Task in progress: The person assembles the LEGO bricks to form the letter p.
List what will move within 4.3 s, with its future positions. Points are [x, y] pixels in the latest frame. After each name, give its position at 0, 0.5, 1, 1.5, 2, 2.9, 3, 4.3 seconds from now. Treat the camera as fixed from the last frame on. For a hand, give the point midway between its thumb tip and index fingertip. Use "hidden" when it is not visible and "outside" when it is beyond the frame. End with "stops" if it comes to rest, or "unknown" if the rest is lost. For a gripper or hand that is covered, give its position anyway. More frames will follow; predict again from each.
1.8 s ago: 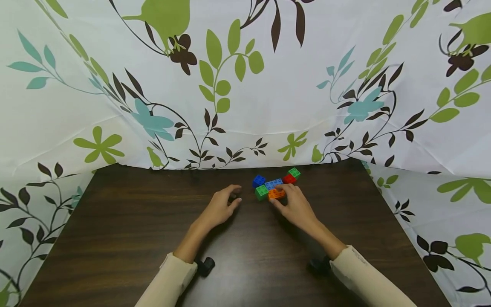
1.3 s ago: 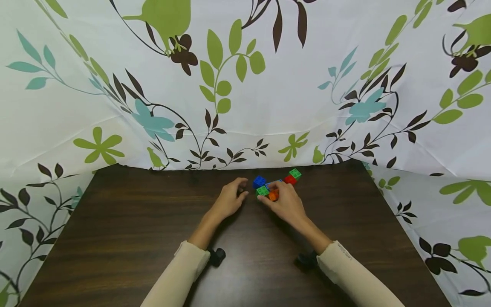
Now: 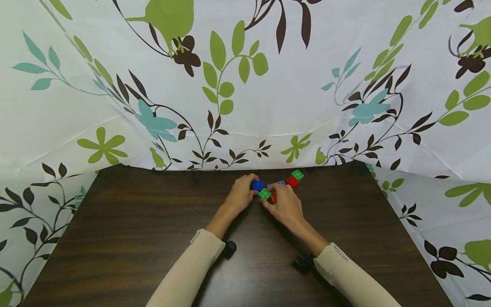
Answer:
dark blue square brick: [258, 185] [252, 190] [249, 194] [246, 197] [245, 200] [243, 205] stops
green square brick: [265, 194] [265, 194] [265, 193] [263, 194] [264, 194] [259, 190] [257, 191] [247, 197]
left hand: [257, 187] [252, 193] [248, 196] [245, 200] [243, 205] [241, 210] stops
right hand: [263, 198] [262, 197] [263, 196] [262, 196] [263, 196] [258, 193] [256, 193] [245, 199]

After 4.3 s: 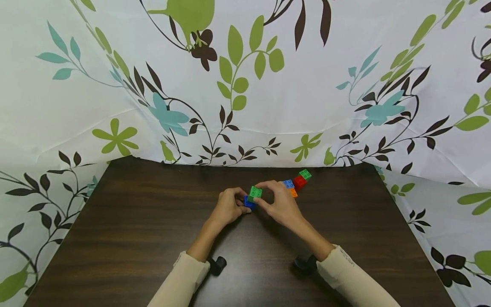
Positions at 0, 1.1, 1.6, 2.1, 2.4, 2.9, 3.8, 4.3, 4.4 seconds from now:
right hand: [253, 196] [250, 197] [248, 198] [247, 199] [247, 199] [253, 197] [291, 183] [301, 181] [301, 181]

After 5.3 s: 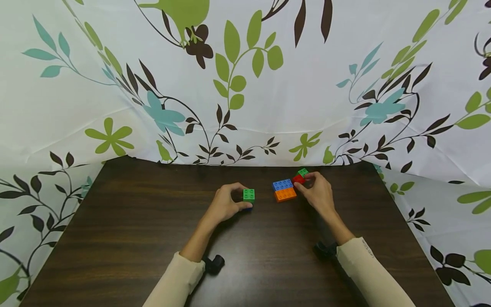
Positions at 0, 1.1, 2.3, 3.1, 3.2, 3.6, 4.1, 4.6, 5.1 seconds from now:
right hand: [302, 181] [303, 181] [300, 185] [291, 198] [289, 196] stops

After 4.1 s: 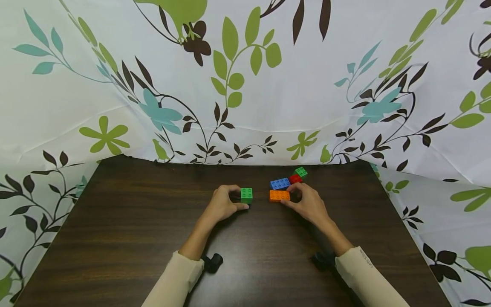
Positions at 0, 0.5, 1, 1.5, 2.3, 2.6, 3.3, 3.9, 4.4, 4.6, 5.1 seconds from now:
orange rectangular brick: [279, 195] [280, 195] [279, 195] [279, 194] [275, 190] [273, 188] [269, 188] [263, 188] [257, 189] stops
right hand: [285, 198] [285, 199] [284, 197] [284, 196] [280, 192] [278, 190] [274, 190] [267, 191] [262, 192] [261, 193] [256, 193]

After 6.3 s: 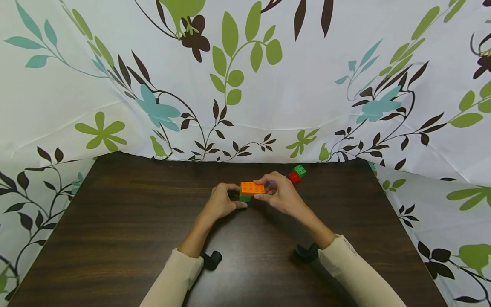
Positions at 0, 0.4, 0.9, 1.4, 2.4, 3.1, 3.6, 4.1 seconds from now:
left hand: [243, 200] [243, 199] [242, 200] [242, 199] [243, 199] [242, 200] [242, 199] [245, 190]
right hand: [253, 193] [250, 193] [252, 193] [252, 193] [250, 193] [271, 185] [295, 177] [296, 178]

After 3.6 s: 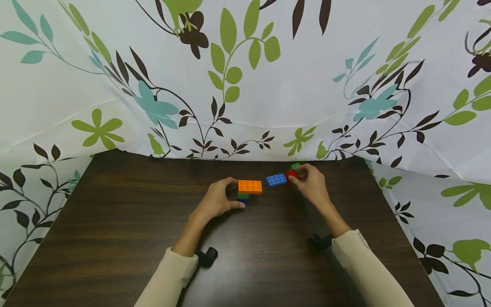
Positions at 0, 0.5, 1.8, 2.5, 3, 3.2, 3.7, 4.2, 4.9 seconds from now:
red square brick: [292, 174] [292, 174] [293, 174] [293, 172] [289, 169] [287, 169] [279, 169] [270, 168] [257, 172]
right hand: [293, 174] [294, 176] [295, 176] [296, 173] [291, 171] [288, 171] [281, 170] [273, 170] [260, 174]

